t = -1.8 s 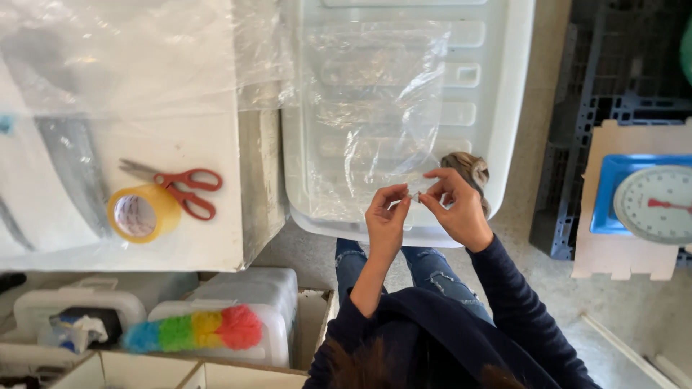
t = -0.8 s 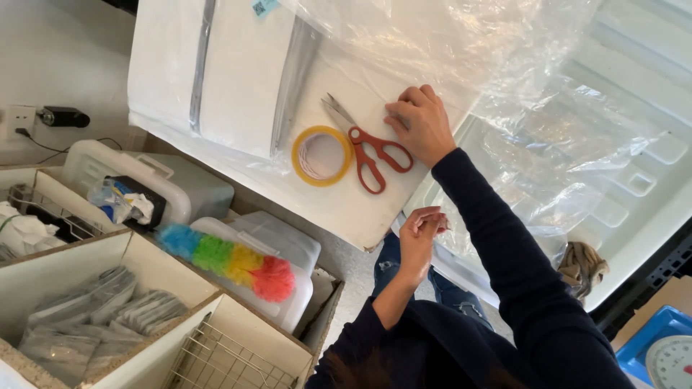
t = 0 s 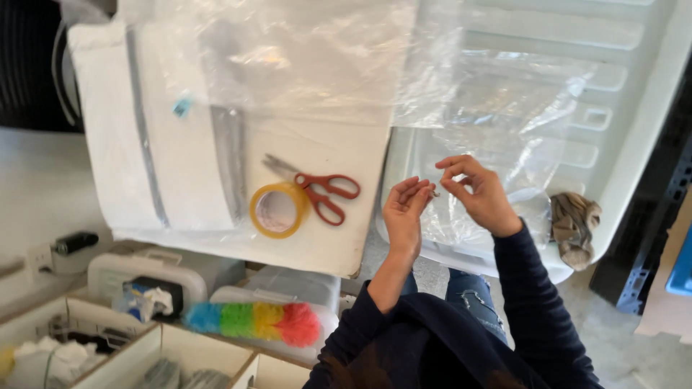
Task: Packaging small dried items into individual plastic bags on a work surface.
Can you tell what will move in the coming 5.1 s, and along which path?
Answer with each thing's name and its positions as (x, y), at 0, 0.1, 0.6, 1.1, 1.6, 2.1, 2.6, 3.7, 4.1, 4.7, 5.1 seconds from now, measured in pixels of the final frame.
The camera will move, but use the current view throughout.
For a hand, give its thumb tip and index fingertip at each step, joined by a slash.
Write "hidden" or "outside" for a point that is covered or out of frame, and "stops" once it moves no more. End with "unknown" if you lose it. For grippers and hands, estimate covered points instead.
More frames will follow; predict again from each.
clear plastic bag: (497, 140) (497, 140) (497, 140) (497, 140) (497, 140) (497, 140) (497, 140) (488, 163) (494, 163) (524, 169) (512, 163)
small crumpled tape scrap: (434, 192) (451, 192) (600, 244) outside outside hidden hidden hidden hidden hidden hidden
left hand: (426, 189)/(417, 179) (443, 190)/(434, 178) (586, 244)/(584, 218) outside outside outside outside (505, 247)/(498, 250) (473, 276)/(471, 275) (483, 272)/(449, 258) (398, 196)/(396, 199)
right hand: (440, 183)/(443, 182) (454, 189)/(457, 190) (602, 245)/(623, 232) outside outside outside outside (584, 127)/(582, 119) (600, 110)/(595, 105) (664, 143)/(681, 130) (587, 65)/(589, 57)

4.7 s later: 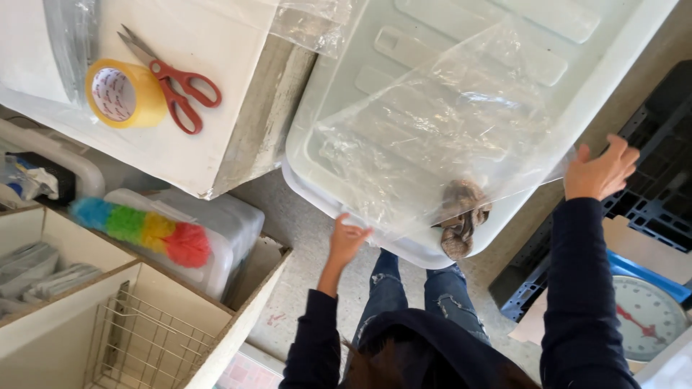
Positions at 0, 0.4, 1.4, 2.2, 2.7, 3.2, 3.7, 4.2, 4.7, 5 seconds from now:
clear plastic bag: (438, 135) (435, 129) (487, 97) (446, 124) (450, 122) (457, 119) (452, 116) stops
small strip of clear tape: hidden hidden hidden hidden hidden hidden (360, 161) (355, 168) (370, 151) (385, 138)
left hand: (372, 232)/(349, 213) (308, 130)/(312, 137) (327, 178)/(327, 188) (345, 200)/(354, 202) (348, 198)/(353, 200) (359, 160)/(358, 161) (362, 170)/(358, 159) (363, 173)/(358, 165) stops
right hand: (582, 148)/(601, 138) (540, 39)/(546, 31) (682, 113)/(685, 110) (559, 169)/(559, 172) (568, 169)/(570, 169) (400, 166)/(396, 160) (365, 168)/(364, 154) (357, 170)/(364, 165) (371, 151)/(370, 149) (386, 134)/(384, 135)

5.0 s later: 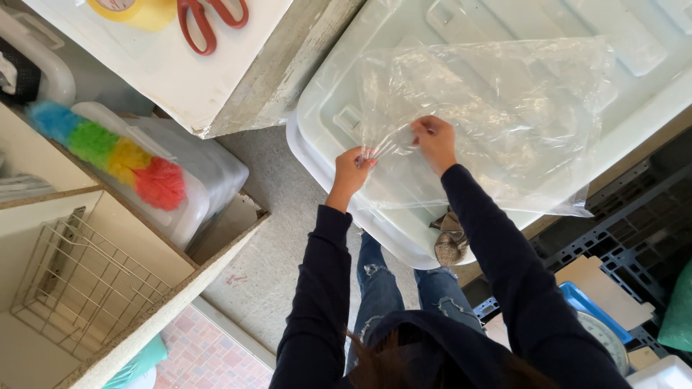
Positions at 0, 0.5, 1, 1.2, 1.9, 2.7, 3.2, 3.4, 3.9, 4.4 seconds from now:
clear plastic bag: (481, 124) (476, 126) (489, 155) (489, 155) (489, 155) (489, 155) (489, 155) (489, 155) (483, 147) (483, 148)
small strip of clear tape: (411, 130) (500, 128) (588, 268) (626, 363) hidden hidden hidden hidden hidden hidden
left hand: (377, 161)/(370, 152) (375, 161)/(367, 148) (478, 264)/(486, 253) (504, 315)/(515, 312) outside (529, 383)/(533, 384) (493, 309)/(498, 305) (413, 235)/(394, 222) (377, 143)/(359, 138) (372, 141)/(373, 146)
right hand: (414, 126)/(412, 126) (517, 127)/(516, 128) (598, 282)/(594, 282) (623, 371)/(624, 372) outside outside unknown

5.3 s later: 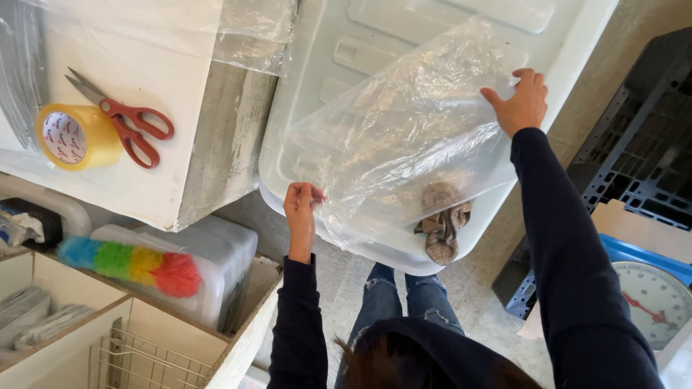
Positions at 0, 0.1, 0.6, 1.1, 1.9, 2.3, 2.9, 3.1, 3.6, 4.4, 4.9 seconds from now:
clear plastic bag: (405, 138) (402, 138) (401, 145) (409, 141) (420, 147) (425, 133) (433, 149) (419, 169) (333, 207) outside outside
left hand: (306, 184)/(311, 190) (306, 187)/(311, 193) (301, 198)/(305, 201) (292, 200)/(296, 201) (300, 181)/(306, 182) (315, 145)/(315, 145) (461, 184)/(434, 140) (541, 197)/(484, 111) outside outside outside
right hand: (485, 88)/(514, 76) (481, 89)/(504, 84) (482, 82)/(489, 90) (513, 81)/(518, 66) (508, 83)/(521, 62) (522, 70)/(528, 55) (525, 141)/(534, 94) (468, 222)/(474, 177) (353, 318)/(354, 288) (10, 53)/outside (284, 19)/(307, 34)

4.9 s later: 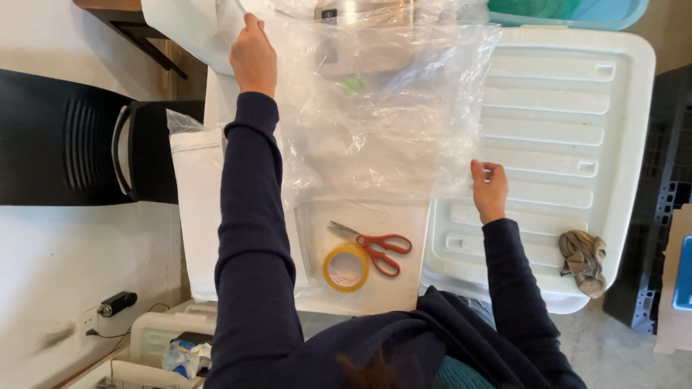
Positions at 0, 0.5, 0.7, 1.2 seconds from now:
left hand: (258, 21)/(255, 22) (320, 134)/(309, 99) (334, 189)/(308, 150) (316, 195)/(285, 161)
right hand: (477, 161)/(485, 164) (470, 158)/(496, 148) (443, 160)/(487, 139) (473, 162)/(476, 166)

